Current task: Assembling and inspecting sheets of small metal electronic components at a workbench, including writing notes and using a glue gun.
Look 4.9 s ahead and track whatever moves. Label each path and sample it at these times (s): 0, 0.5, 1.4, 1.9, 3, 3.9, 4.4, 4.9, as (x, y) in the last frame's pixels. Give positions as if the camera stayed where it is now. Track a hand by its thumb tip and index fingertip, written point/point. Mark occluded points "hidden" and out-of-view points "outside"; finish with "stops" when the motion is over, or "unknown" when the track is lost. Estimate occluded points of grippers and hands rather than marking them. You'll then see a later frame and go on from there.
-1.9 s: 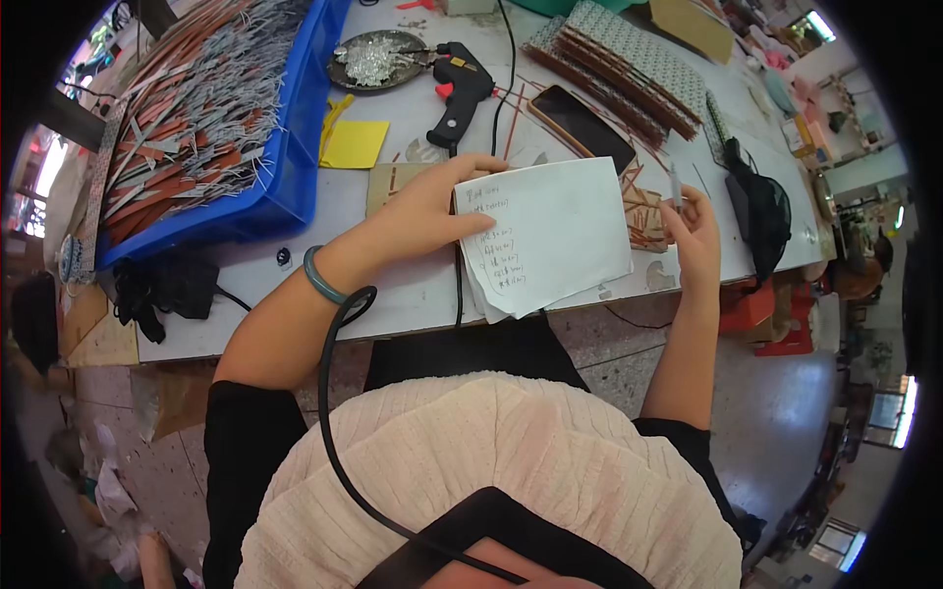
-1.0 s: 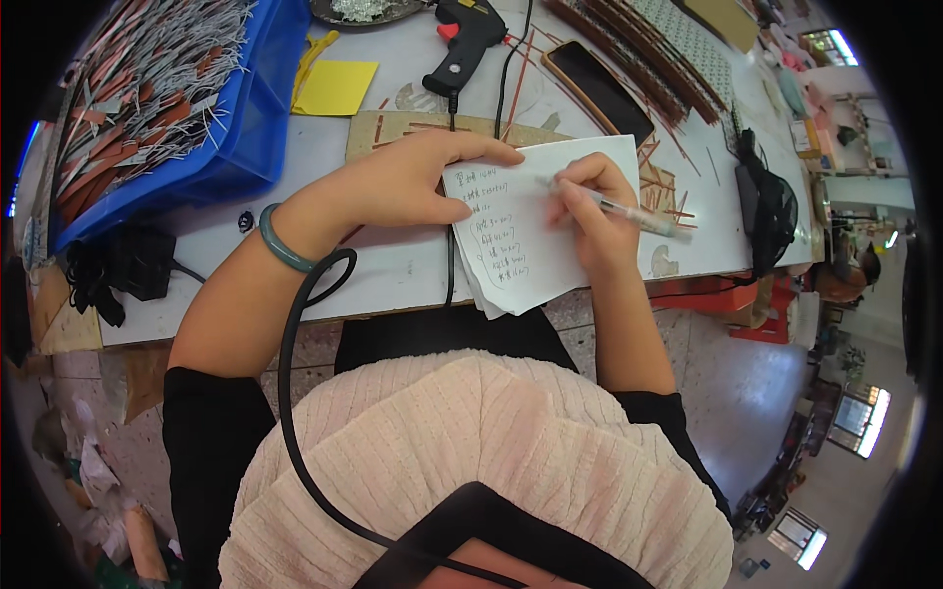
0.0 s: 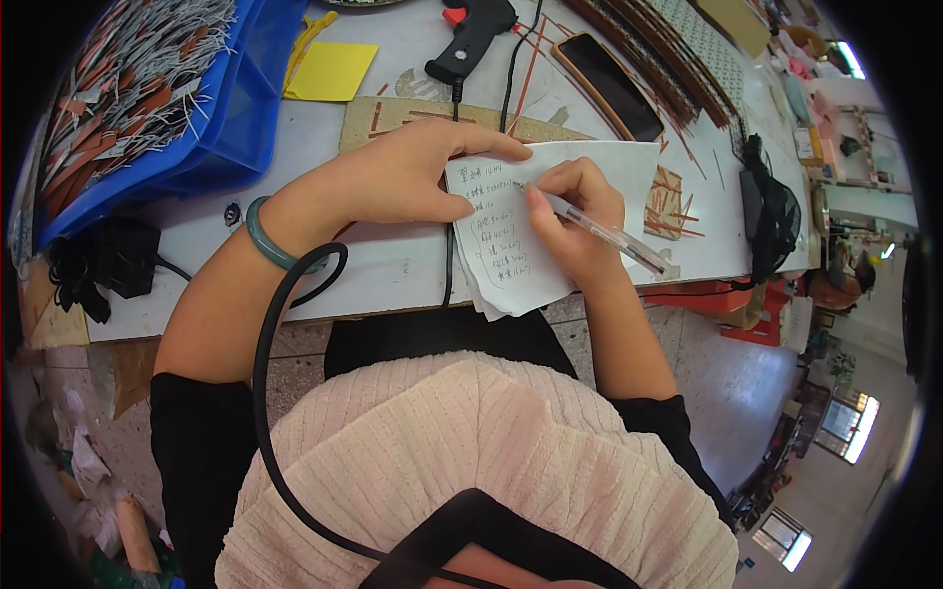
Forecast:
white handwritten note papers: (536, 231) (538, 230) (538, 220) (536, 211) (536, 216) (534, 214) (535, 214) (573, 193)
clear ballpoint pen: (592, 227) (595, 228) (632, 220) (631, 242) (572, 254) (581, 245) (594, 243) (654, 289)
left hand: (465, 204)/(519, 156) (462, 202)/(522, 155) (462, 204)/(516, 156) (462, 204)/(526, 156) (461, 205)/(525, 152) (464, 208)/(524, 155) (462, 206)/(525, 156) (476, 178)/(549, 126)
right hand: (534, 196)/(550, 195) (532, 193)/(552, 196) (577, 182)/(595, 168) (629, 216)/(633, 157) (532, 224)/(519, 199) (545, 201)/(537, 189) (561, 194)/(560, 185) (664, 222)/(674, 209)

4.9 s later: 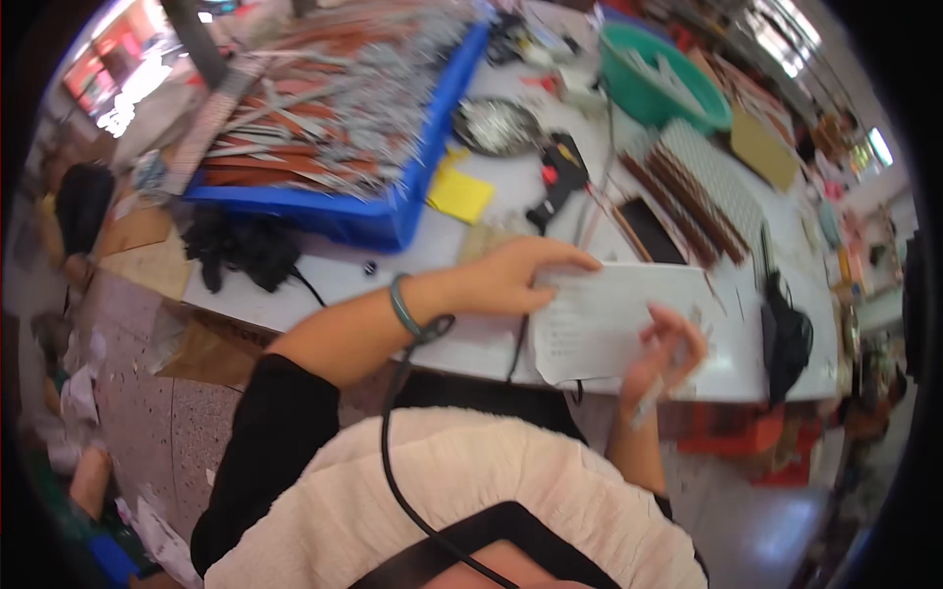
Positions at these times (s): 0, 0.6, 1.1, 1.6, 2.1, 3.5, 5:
white handwritten note papers: (611, 320) (371, 31) (351, 46) stops
clear ballpoint pen: (659, 383) (641, 253) hidden hidden hidden hidden hidden
circuit board panel: (214, 125) (214, 125) (214, 125) (219, 120) (195, 131) (700, 250) (624, 279)
left hand: (545, 290)/(594, 262) (380, 66)/(377, 20) outside (192, 149)/(185, 146) (154, 152)/(145, 160) (597, 228)/(592, 157) (551, 295)/(558, 277)
right hand: (668, 333)/(676, 322) (587, 278)/(574, 287) (562, 281)/(569, 227) (660, 331)/(667, 312) (636, 341)/(640, 322) (725, 329)/(745, 307) (654, 323)/(667, 294)

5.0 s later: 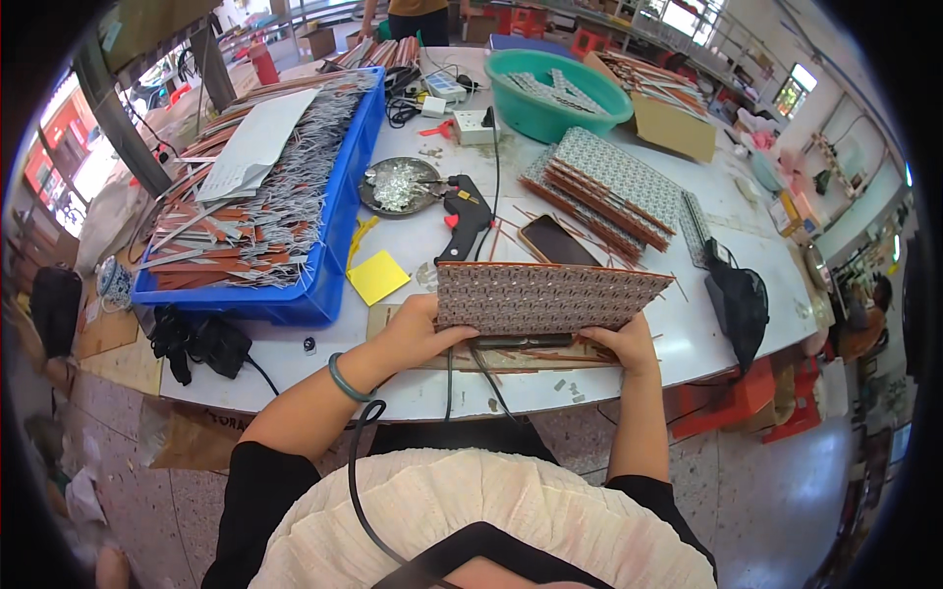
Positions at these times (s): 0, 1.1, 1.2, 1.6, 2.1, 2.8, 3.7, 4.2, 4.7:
circuit board panel: (545, 297) (568, 274) (563, 273) (577, 293) (567, 274) (576, 279) (540, 269) (513, 285) (500, 275)
left hand: (473, 332)/(477, 314) (491, 311)/(466, 313) (494, 309)/(470, 312) (498, 329)/(493, 313) (498, 310)/(477, 311) (493, 323)/(480, 316) (457, 302)/(448, 298) (441, 327)/(445, 294) (439, 312)/(443, 281)
right hand: (586, 331)/(594, 299) (616, 321)/(624, 292) (618, 321)/(627, 293) (624, 318)/(634, 283) (622, 318)/(631, 283) (623, 315)/(633, 287) (602, 303)/(609, 278) (568, 326)/(578, 285) (563, 311)/(567, 287)

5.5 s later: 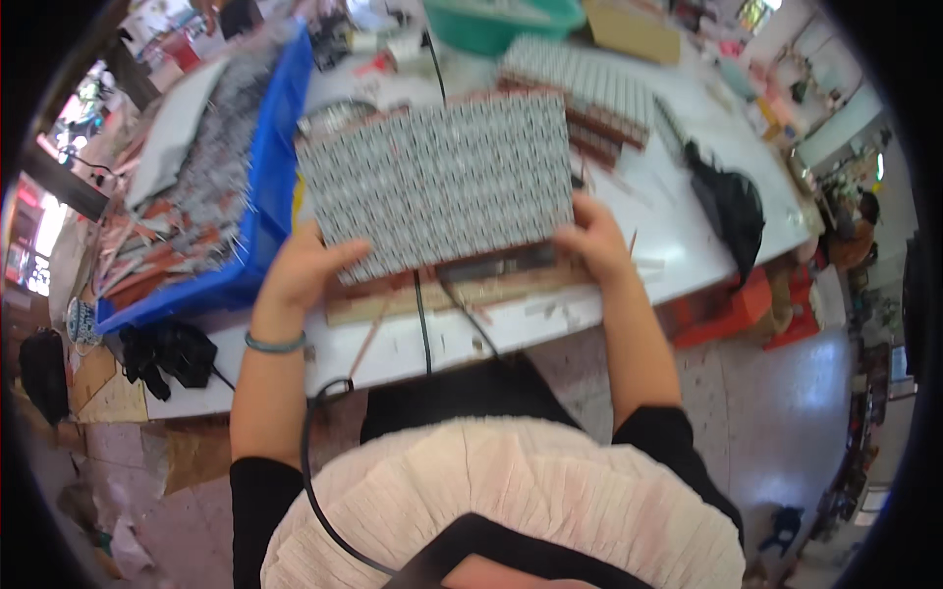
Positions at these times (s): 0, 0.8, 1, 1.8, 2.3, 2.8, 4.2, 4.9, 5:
circuit board panel: (439, 184) (375, 91) (424, 90) (561, 187) (481, 184) (506, 213) (514, 190) (557, 217) (547, 196)
left hand: (366, 244)/(363, 202) (330, 208)/(331, 169) (342, 224)/(339, 174) (418, 275)/(389, 176) (421, 243)/(422, 218) (435, 270)/(435, 225) (433, 252)/(432, 239) (467, 260)/(461, 249) (463, 256)/(457, 245)
right hand: (553, 231)/(548, 202) (621, 153)/(615, 156) (628, 183)/(656, 168) (674, 206)/(658, 164) (661, 192)/(712, 146) (575, 227)/(576, 200) (589, 215)/(592, 184) (623, 229)/(635, 195) (619, 228)/(627, 194)

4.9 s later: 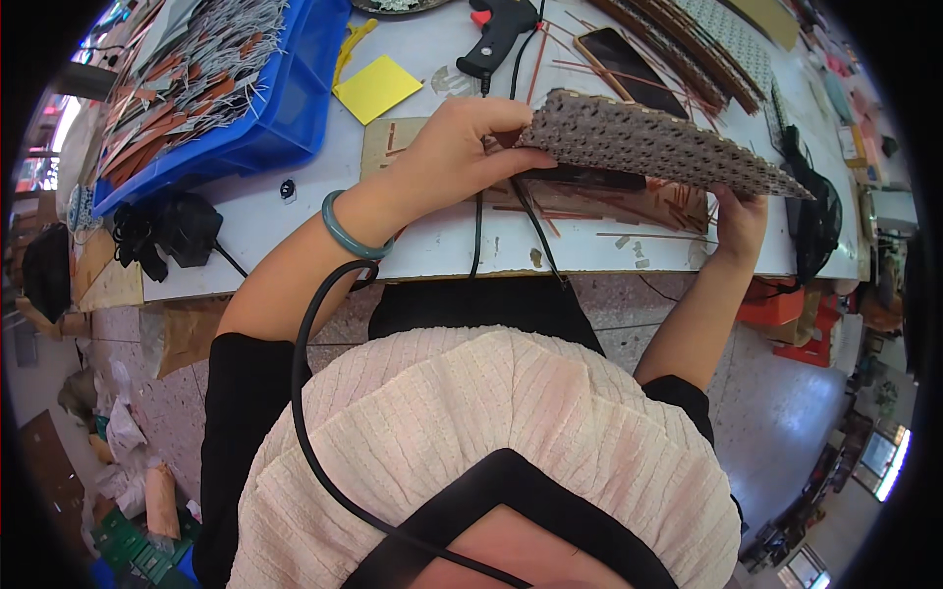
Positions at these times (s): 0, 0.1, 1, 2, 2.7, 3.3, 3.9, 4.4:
circuit board panel: (656, 143) (649, 117) (573, 93) (529, 80) outside outside outside outside
thin reddish board edge strip: hidden hidden hidden hidden (576, 165) (703, 115) (742, 221) (727, 177)
left hand: (550, 158)/(543, 142) (542, 151)/(536, 137) (493, 113)/(490, 95) (422, 115)/(416, 71) (375, 32)/outside (411, 58)/(397, 8) (390, 44)/(370, 2) (385, 38)/outside
right hand: (712, 182)/(733, 154) (709, 180)/(725, 149) (656, 141)/(662, 116) (630, 158)/(630, 140) (637, 197)/(642, 179) (725, 153)/(728, 152) (744, 207)/(749, 205) (753, 230)/(754, 217)

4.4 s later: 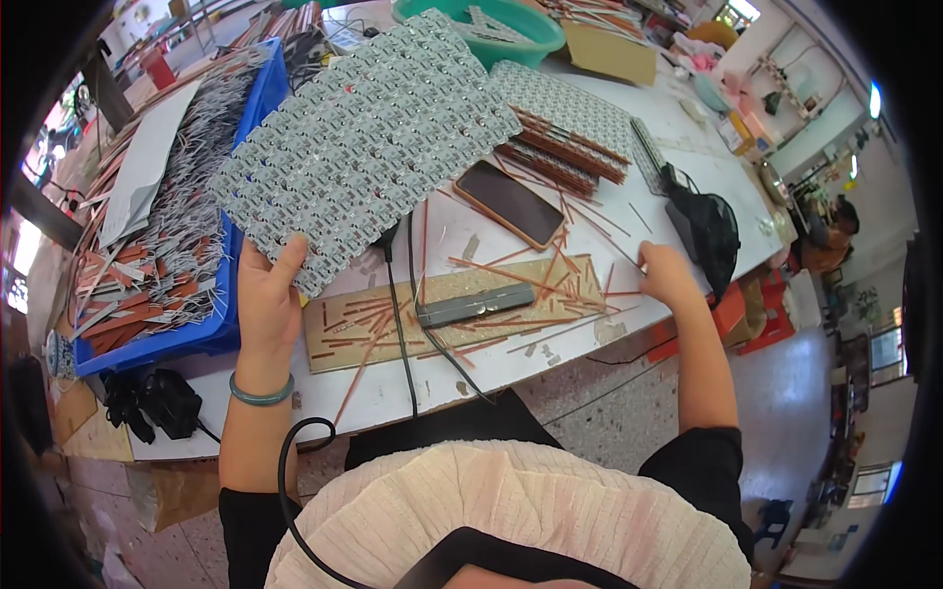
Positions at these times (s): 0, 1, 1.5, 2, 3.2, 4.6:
circuit board panel: (365, 147) (355, 165) (372, 168) (385, 167) (388, 199) (401, 191)
thin reddish board edge strip: hidden hidden (517, 280) (653, 208) hidden hidden
left hand: (299, 242)/(277, 198) (295, 244)/(266, 203) (302, 245)/(277, 204) (317, 251)/(296, 208) (245, 250)/(296, 207) (254, 248)/(286, 217)
right hand: (651, 276)/(648, 265) (595, 232)/(586, 214) (574, 298)/(566, 284) (642, 248)/(641, 241) (532, 195)/(513, 161) (527, 209)/(515, 159)

